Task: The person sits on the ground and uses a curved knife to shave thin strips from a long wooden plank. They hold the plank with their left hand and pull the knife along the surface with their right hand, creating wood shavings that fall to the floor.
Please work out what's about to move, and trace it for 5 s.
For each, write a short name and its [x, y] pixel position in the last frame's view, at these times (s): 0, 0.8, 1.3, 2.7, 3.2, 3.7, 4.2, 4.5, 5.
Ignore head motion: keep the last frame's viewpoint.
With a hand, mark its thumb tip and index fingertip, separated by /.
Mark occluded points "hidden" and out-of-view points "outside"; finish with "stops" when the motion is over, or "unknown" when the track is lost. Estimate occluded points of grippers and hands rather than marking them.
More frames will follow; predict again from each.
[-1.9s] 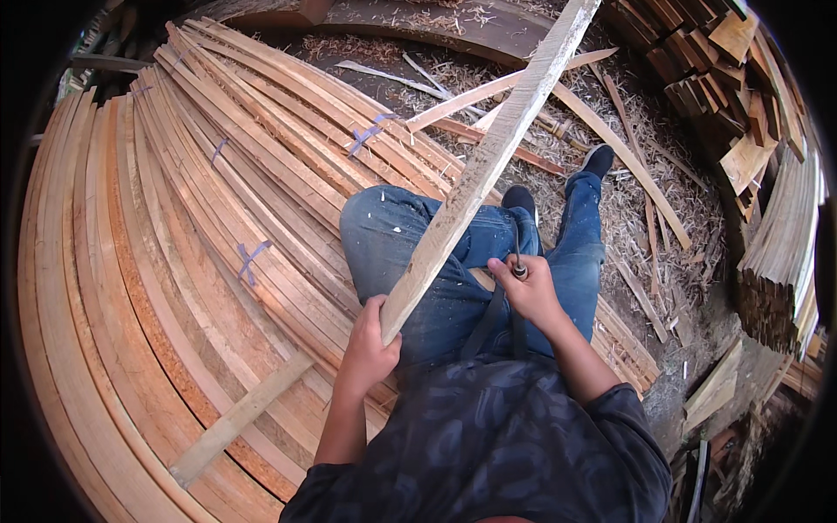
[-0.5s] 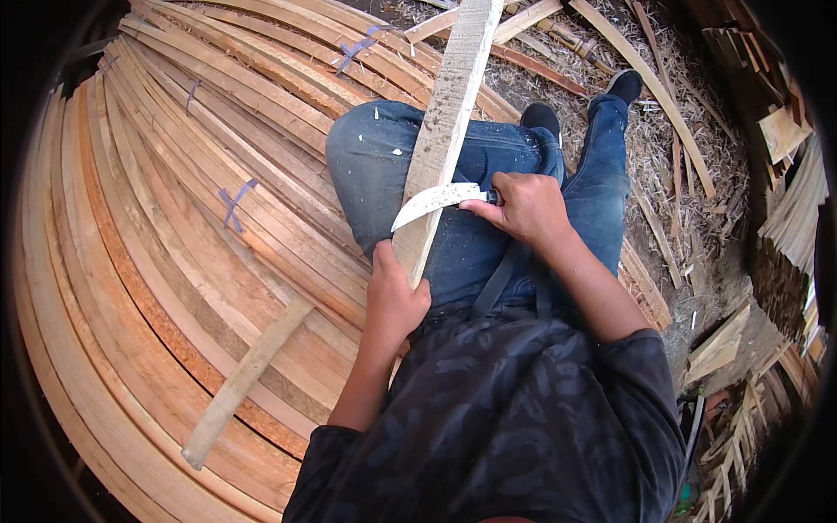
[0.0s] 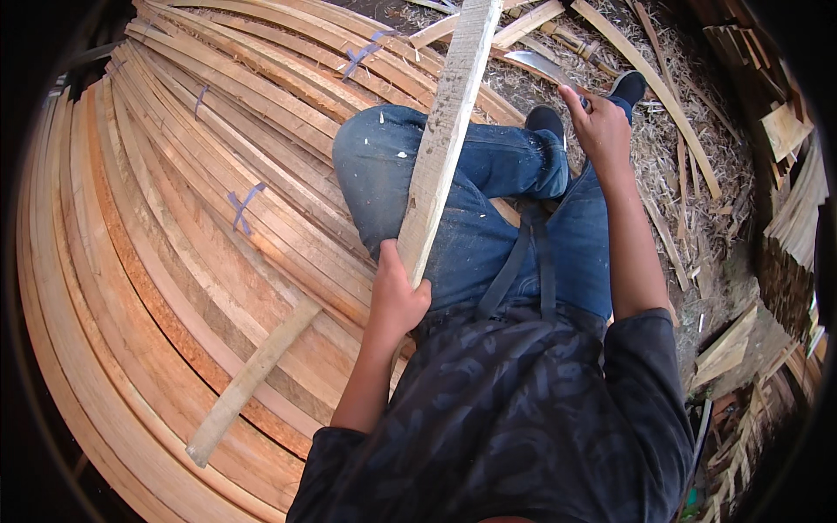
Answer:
long pale wooden plank: [446, 123] [459, 150] [435, 145] [435, 150] [437, 146] [430, 140] [431, 140] [417, 135] [424, 143]
curved knife: [549, 71] [501, 171] [428, 204] [442, 174] [472, 114] [451, 115] [445, 114] [424, 151] [449, 108]
left hand: [416, 277]/[401, 244] [430, 271]/[415, 257] [414, 271]/[398, 261] [423, 268]/[408, 272] [423, 267]/[406, 268] [423, 266]/[403, 261] stops
right hand: [553, 89]/[582, 120] [509, 190]/[532, 201] [440, 221]/[486, 213] [457, 178]/[509, 172] [478, 128]/[518, 127] [462, 129]/[506, 131] [455, 129]/[501, 137] [443, 150]/[490, 150] [462, 122]/[501, 123]

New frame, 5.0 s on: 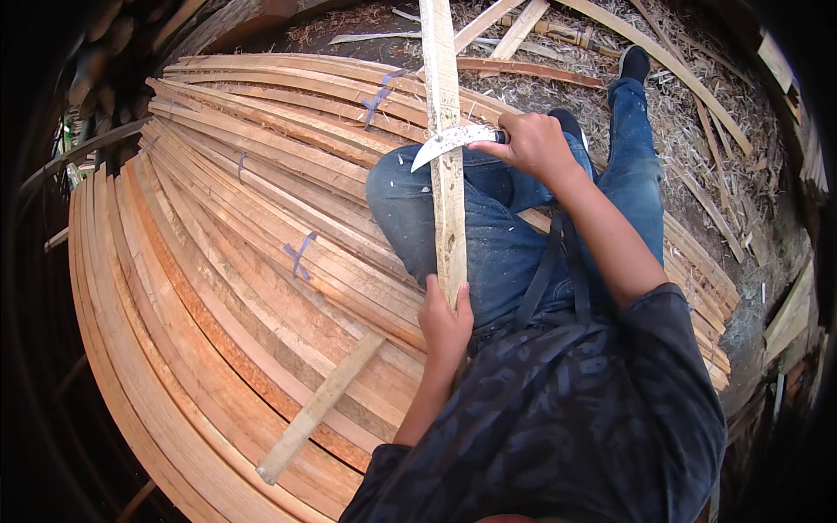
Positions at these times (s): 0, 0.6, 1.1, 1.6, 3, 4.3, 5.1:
curved knife: [460, 136] [487, 91] [443, 206] [467, 107] [508, 50] [483, 151] [460, 211]
left hand: [465, 282]/[445, 279] [462, 282]/[442, 280] [465, 281]/[447, 282] [469, 281]/[448, 279] [475, 278]/[453, 276] [465, 280]/[445, 279] [454, 284]/[435, 254]
right hand: [474, 147]/[512, 138] [502, 112]/[532, 131] [462, 204]/[499, 182] [483, 120]/[520, 129] [530, 72]/[560, 106] [492, 165]/[525, 164] [505, 209]/[510, 203]

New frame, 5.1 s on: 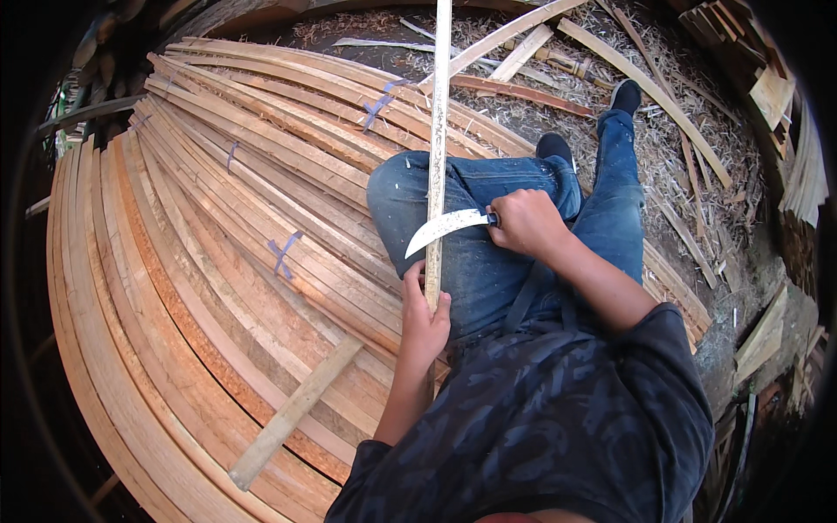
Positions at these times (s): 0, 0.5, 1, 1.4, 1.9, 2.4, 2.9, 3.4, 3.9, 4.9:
long pale wooden plank: [435, 190] [441, 189] [431, 187] [436, 185] [438, 183] [435, 171] [432, 192] [440, 198] [444, 189] [450, 193]
curved knife: [452, 221] [495, 105] [448, 200] [474, 109] [469, 148] [542, 43] [437, 157] [431, 169] [436, 219] [453, 173]
left hand: [442, 292]/[425, 262] [451, 290]/[431, 260] [447, 288]/[427, 259] [450, 286]/[433, 255] [449, 290]/[432, 261] [445, 308]/[433, 281] [448, 342]/[438, 327] [447, 329]/[440, 313] [450, 323]/[442, 304] [458, 311]/[450, 294]
right hand: [497, 223]/[502, 217] [530, 133]/[538, 135] [494, 203]/[497, 197] [513, 125]/[516, 119] [507, 160]/[516, 157] [560, 78]/[567, 84] [485, 154]/[484, 144] [479, 170]/[482, 163] [482, 211]/[489, 202] [500, 178]/[503, 174]

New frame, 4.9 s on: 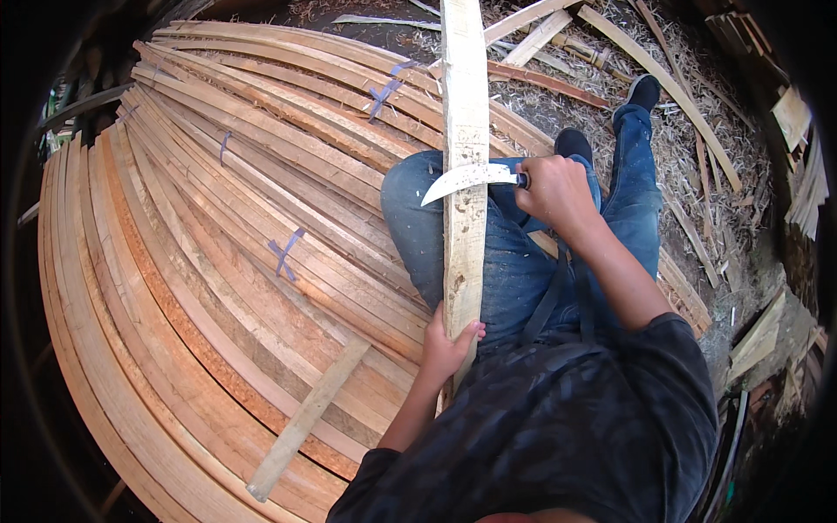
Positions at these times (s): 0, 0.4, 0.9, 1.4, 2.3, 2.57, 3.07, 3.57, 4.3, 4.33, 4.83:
long pale wooden plank: [467, 194] [468, 185] [470, 185] [470, 193] [485, 177] [483, 168] [492, 162] [503, 150] [498, 136] stops
curved knife: [473, 175] [552, 45] [495, 27] [469, 138] outside [471, 96] [519, 46] outside [517, 27] [510, 53] outside
left hand: [474, 319]/[465, 301] [474, 319]/[464, 306] [477, 322]/[466, 315] [476, 327]/[466, 322] [478, 330]/[464, 323] [479, 333]/[465, 325] [484, 331]/[466, 320] [485, 325]/[468, 310] stops
right hand: [524, 184]/[527, 178] [574, 84]/[583, 89] [530, 62]/[543, 65] [519, 136]/[521, 128] [571, 18]/[583, 26] [516, 70]/[535, 81] [553, 53]/[559, 55] outside [558, 28]/[563, 26] [555, 38]/[559, 35] outside

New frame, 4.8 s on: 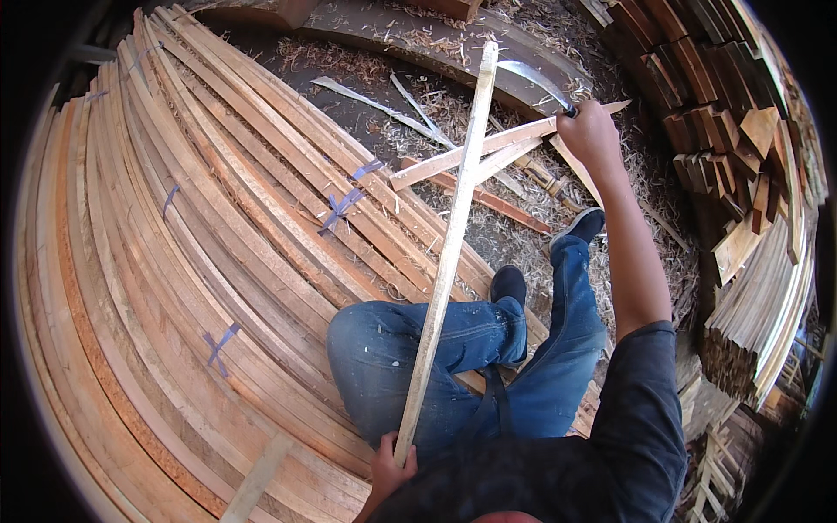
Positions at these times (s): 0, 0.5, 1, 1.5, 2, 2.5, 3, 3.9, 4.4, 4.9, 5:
long pale wooden plank: [446, 272] [437, 273] [434, 272] [438, 270] [428, 274] [410, 280] [436, 273] stops
curved knife: [540, 81] [506, 57] [483, 93] [496, 130] [478, 145] [457, 104] [521, 165] [556, 126] [542, 114] [485, 94] [458, 141]
right hand: [564, 121]/[571, 124] [544, 91]/[552, 93] [529, 104]/[537, 101] [545, 138]/[551, 139] [519, 151]/[525, 157] [503, 120]/[511, 120] [506, 197]/[507, 209] [562, 166]/[568, 173] [550, 155]/[555, 162] [513, 131]/[525, 130] [503, 147]/[515, 144]

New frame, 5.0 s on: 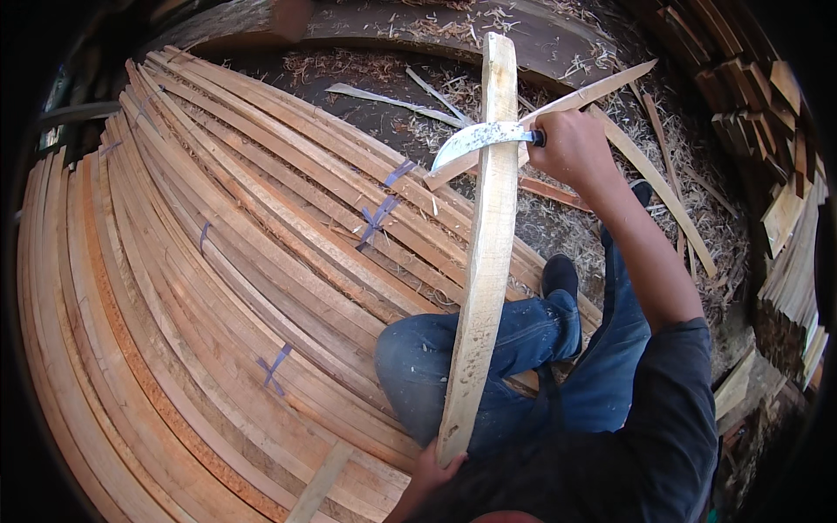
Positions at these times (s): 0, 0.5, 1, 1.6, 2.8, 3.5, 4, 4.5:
long pale wooden plank: [485, 277] [481, 277] [485, 305] [482, 347] [457, 383] [451, 415] [471, 408] [485, 377]
curved knife: [485, 135] [551, 84] [579, 303] [546, 328] [514, 357] [479, 357] [490, 391] [496, 404]
left hand: [463, 453]/[449, 435] [465, 453]/[452, 436] [453, 450]/[442, 433] [440, 448]/[428, 430] [442, 449]/[433, 411] [423, 507]/[431, 478] [451, 487]/[451, 465] [472, 470]/[466, 454]
right hand: [535, 134]/[547, 129] [566, 129]/[574, 135] [588, 301]/[576, 311] [553, 354]/[551, 353] [516, 385]/[522, 385] [471, 392]/[489, 383] [503, 411]/[512, 405] [510, 415]/[542, 406]

